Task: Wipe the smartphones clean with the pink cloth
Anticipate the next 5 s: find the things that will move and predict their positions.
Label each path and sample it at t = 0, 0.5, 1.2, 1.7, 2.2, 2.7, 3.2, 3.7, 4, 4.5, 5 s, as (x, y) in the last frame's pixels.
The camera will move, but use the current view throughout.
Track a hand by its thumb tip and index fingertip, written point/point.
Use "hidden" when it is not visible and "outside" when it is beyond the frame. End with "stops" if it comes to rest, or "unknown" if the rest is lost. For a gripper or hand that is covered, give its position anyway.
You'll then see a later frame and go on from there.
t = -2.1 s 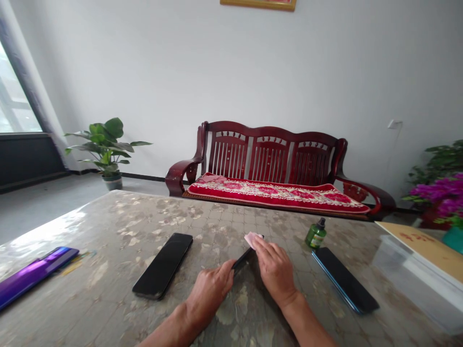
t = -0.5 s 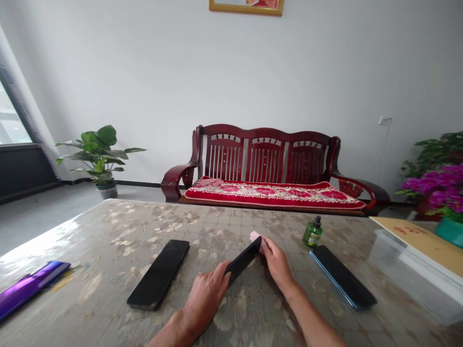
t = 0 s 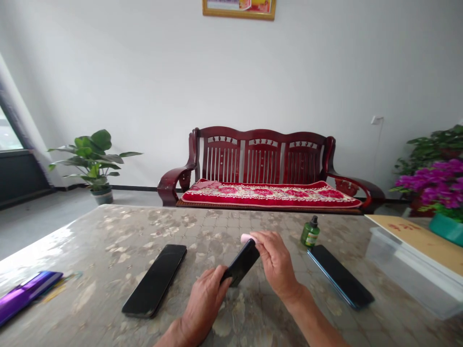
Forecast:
dark teal-backed smartphone: (241, 263) (236, 263) (227, 261) (226, 262) (232, 281) (233, 287) (237, 285) (238, 284) (244, 271) stops
small pink cloth: (247, 238) (244, 235) (242, 267) (247, 265) (232, 267) (231, 272) (236, 272) (231, 277) (237, 265) (236, 268) (235, 269)
left hand: (227, 277)/(227, 280) (228, 272)/(227, 278) (223, 267)/(223, 272) (224, 265)/(223, 273) (225, 269)/(230, 265) (225, 272)/(229, 266) (232, 311)/(235, 273) (232, 315)/(233, 268) (230, 305)/(235, 272) (234, 305)/(246, 290) (233, 303)/(247, 293)
right hand: (258, 243)/(250, 235) (255, 243)/(250, 230) (241, 265)/(233, 267) (250, 256)/(244, 260) (238, 272)/(228, 267) (236, 280)/(227, 275) (240, 277)/(231, 275) (232, 288)/(226, 288) (240, 272)/(231, 267) stops

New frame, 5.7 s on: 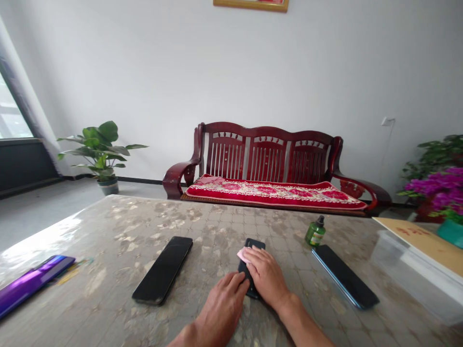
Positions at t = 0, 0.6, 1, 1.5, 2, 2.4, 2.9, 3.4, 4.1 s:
small pink cloth: (245, 254) (247, 251) (249, 250) (249, 251) (254, 249) (249, 252) (249, 252) (254, 249) (256, 251)
left hand: (237, 298)/(252, 285) (235, 298)/(252, 283) (235, 298)/(251, 284) (236, 298)/(252, 287) (238, 295)/(250, 291) (248, 301)/(247, 293) (252, 302)/(246, 287) (255, 301)/(249, 284) (248, 303)/(251, 279)
right hand: (251, 263)/(240, 253) (254, 261)/(243, 249) (254, 259)/(245, 247) (255, 259)/(244, 252) (260, 257)/(249, 248) (257, 260)/(245, 251) (255, 258)/(244, 250) (259, 257)/(249, 245) (262, 255)/(252, 248)

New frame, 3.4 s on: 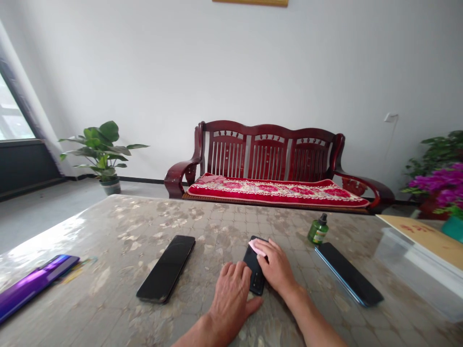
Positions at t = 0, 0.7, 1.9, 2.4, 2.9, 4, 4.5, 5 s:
dark teal-backed smartphone: (254, 265) (252, 267) (253, 267) (251, 274) (249, 268) (246, 263) (244, 263) (246, 269)
small pink cloth: (257, 247) (258, 249) (260, 249) (259, 251) (245, 255) (239, 253) (261, 243) (249, 257)
left hand: (258, 298)/(251, 282) (251, 301)/(253, 276) (253, 300)/(253, 283) (262, 316)/(252, 271) (243, 284)/(248, 268) (235, 271)/(240, 266) (233, 265)/(237, 263) (239, 284)/(238, 256)
right hand: (262, 255)/(251, 243) (264, 253)/(254, 246) (264, 252)/(258, 247) (262, 252)/(259, 248) (255, 260)/(245, 252) (253, 262)/(239, 251) (273, 250)/(260, 242) (251, 260)/(244, 262)

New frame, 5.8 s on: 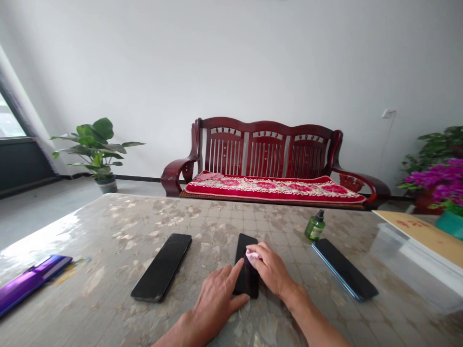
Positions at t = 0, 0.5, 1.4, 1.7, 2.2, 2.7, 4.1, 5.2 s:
left hand: (241, 295)/(243, 263) (240, 295)/(244, 263) (240, 295)/(247, 266) (241, 296)/(246, 267) (241, 295)/(246, 266) (241, 295)/(245, 265) (244, 298)/(248, 281) (246, 293)/(248, 287)

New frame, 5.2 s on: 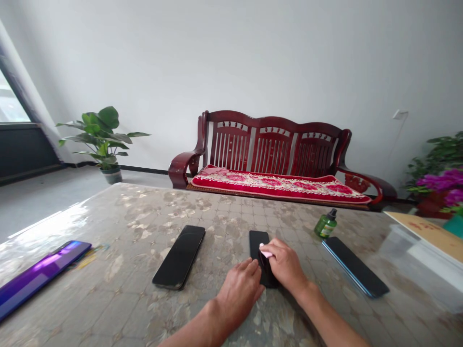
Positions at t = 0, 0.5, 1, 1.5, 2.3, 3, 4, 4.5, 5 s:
dark teal-backed smartphone: (262, 258) (263, 258) (263, 258) (263, 258) (263, 257) (261, 259) (258, 266) (266, 272) (267, 273)
small pink cloth: (265, 251) (261, 234) (259, 232) (255, 231) (266, 266) (270, 277) (266, 264) (273, 253) (278, 251)
left hand: (261, 284)/(262, 279) (260, 285)/(262, 279) (261, 288)/(263, 276) (261, 286)/(263, 278) (259, 284)/(262, 279) (264, 248)/(264, 239) (255, 293)/(251, 260) (262, 303)/(263, 274) (266, 309)/(266, 278)
right hand: (269, 250)/(259, 252) (263, 237)/(254, 238) (261, 233)/(253, 237) (257, 233)/(247, 234) (266, 265)/(258, 269) (274, 277)/(263, 281) (275, 265)/(259, 260) (278, 257)/(265, 253) (285, 256)/(271, 250)

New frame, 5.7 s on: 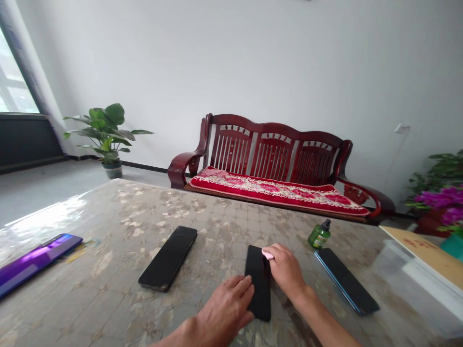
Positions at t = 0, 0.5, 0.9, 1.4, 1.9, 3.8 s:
small pink cloth: (268, 254) (256, 251) (254, 259) (264, 256) (268, 284) (288, 250)
left hand: (253, 319)/(257, 293) (255, 319)/(256, 295) (254, 317)/(258, 298) (257, 314)/(255, 310) (250, 317)/(250, 307) (265, 254)/(275, 271)
right hand: (273, 256)/(261, 253) (261, 253)/(249, 252) (259, 259)/(246, 260) (269, 260)/(256, 258) (274, 285)/(258, 284) (248, 292)/(261, 249)

